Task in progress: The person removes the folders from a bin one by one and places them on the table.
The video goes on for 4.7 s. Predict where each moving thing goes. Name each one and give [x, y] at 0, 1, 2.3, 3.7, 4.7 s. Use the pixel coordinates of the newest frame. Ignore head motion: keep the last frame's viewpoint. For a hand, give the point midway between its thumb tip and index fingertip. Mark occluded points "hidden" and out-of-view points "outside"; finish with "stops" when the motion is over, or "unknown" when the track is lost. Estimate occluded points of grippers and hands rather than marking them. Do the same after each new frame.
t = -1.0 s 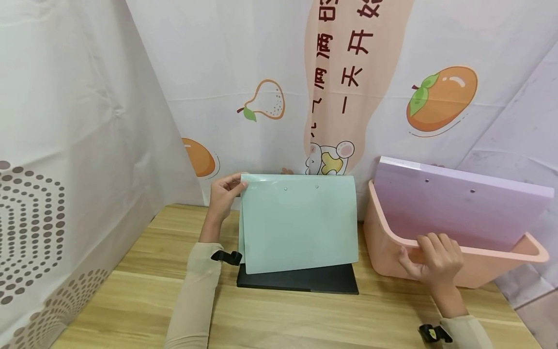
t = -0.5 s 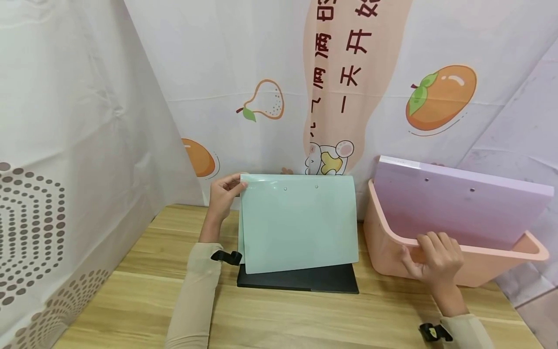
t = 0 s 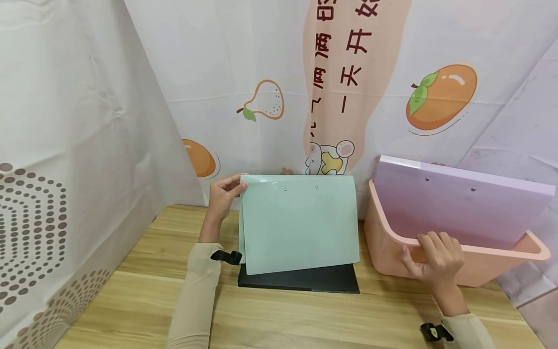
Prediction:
mint green folder: [300, 223] [293, 231] [293, 233] stops

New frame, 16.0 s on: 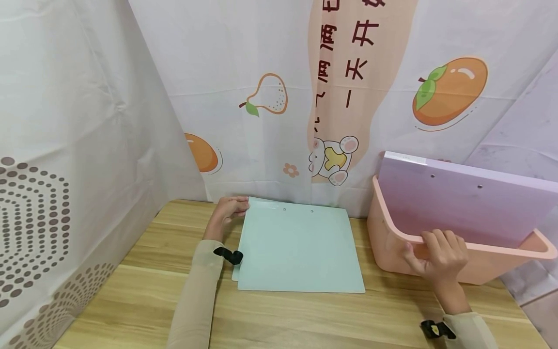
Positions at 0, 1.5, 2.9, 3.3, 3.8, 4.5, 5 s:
left hand: [246, 203] [247, 207] [242, 203] [240, 196] [261, 182] [338, 167] [369, 161]

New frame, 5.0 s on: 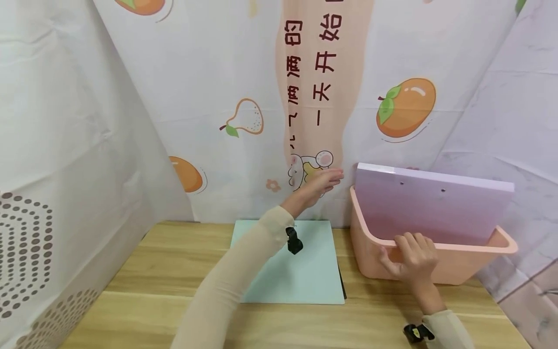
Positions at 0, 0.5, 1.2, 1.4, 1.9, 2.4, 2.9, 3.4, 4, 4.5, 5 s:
left hand: [342, 172] [349, 169] [355, 169] [358, 169] [363, 179] [366, 183] [366, 180] [366, 176] stops

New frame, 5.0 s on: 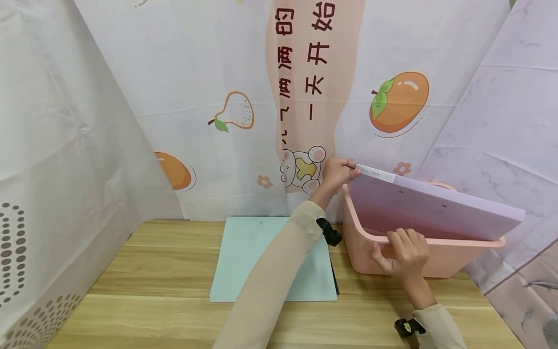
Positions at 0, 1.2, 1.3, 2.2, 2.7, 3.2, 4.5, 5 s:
purple folder: [432, 207] [436, 201] [436, 201] [436, 203] [431, 197] [412, 192] [351, 173] [335, 172]
left hand: [360, 169] [357, 161] [357, 160] [343, 157] [332, 142] [333, 132] [269, 127] [251, 128]

